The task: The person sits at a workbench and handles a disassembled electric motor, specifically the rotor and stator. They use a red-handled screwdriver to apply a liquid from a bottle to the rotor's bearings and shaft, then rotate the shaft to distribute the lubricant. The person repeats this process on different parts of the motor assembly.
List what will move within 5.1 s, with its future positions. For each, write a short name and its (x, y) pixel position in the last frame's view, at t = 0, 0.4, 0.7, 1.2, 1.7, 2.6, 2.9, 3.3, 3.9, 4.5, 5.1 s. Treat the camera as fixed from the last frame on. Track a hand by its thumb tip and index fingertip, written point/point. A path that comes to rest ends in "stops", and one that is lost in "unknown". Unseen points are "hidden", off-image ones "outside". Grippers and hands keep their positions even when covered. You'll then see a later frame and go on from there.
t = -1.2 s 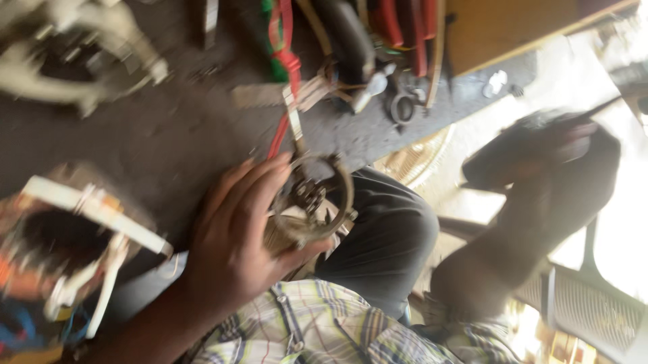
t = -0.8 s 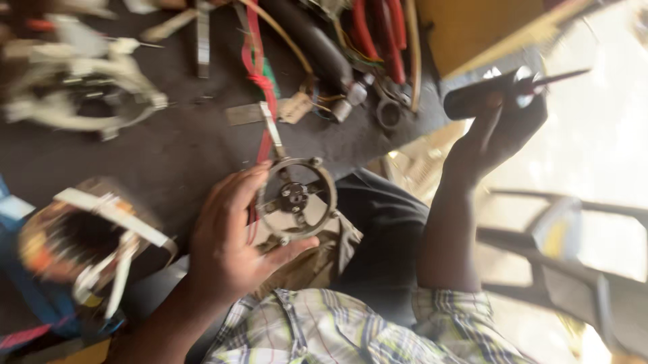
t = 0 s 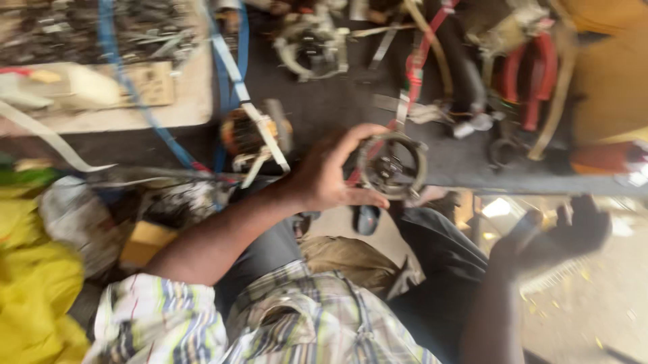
dark round motor end bracket with spokes and pin: (393, 166) (398, 161) (400, 157) (401, 156) (396, 164) (389, 160) (386, 153) (384, 148) (386, 157) (393, 151) (393, 150)
light grey metal motor end cover: (312, 49) (312, 49) (312, 49) (312, 49) (312, 49) (306, 28) outside outside outside hidden hidden
small red-handled screwdriver: hidden hidden hidden hidden hidden outside outside outside outside (455, 135) (440, 135)
left hand: (384, 209)/(380, 130) (392, 204)/(384, 126) (394, 197)/(387, 120) (396, 196)/(386, 120) (396, 203)/(384, 129) (388, 210)/(382, 121) (386, 204)/(377, 119) (383, 199)/(375, 115) (385, 197)/(378, 131) (388, 197)/(379, 118) (390, 197)/(379, 117)
right hand: (537, 213)/(595, 213) (484, 196)/(536, 193) (432, 204)/(478, 194) (432, 190)/(474, 179) (437, 194)/(477, 177) (318, 34)/(326, 17) outside (306, 2)/outside (290, 5)/outside (469, 137)/(484, 122) (451, 133)/(461, 116)

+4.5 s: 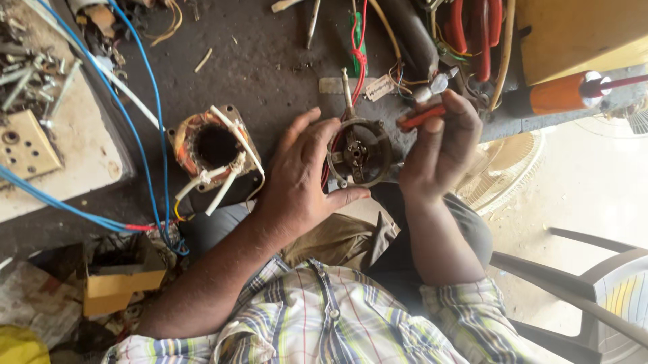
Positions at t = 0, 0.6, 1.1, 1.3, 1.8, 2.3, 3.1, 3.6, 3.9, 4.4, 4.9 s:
small red-handled screwdriver: (418, 118) (403, 122) (402, 123) (399, 125) (391, 136) (382, 141) (379, 160) (376, 158) (370, 161) (370, 161) (394, 159)
right hand: (434, 121)/(446, 99) (415, 120)/(422, 99) (412, 125)/(423, 101) (405, 130)/(418, 106) (393, 139)/(405, 123) (385, 138)/(395, 128) (380, 161)/(393, 152) (377, 161)/(390, 152) (371, 161)/(379, 155) (371, 161)/(379, 152) (397, 151)/(406, 145)

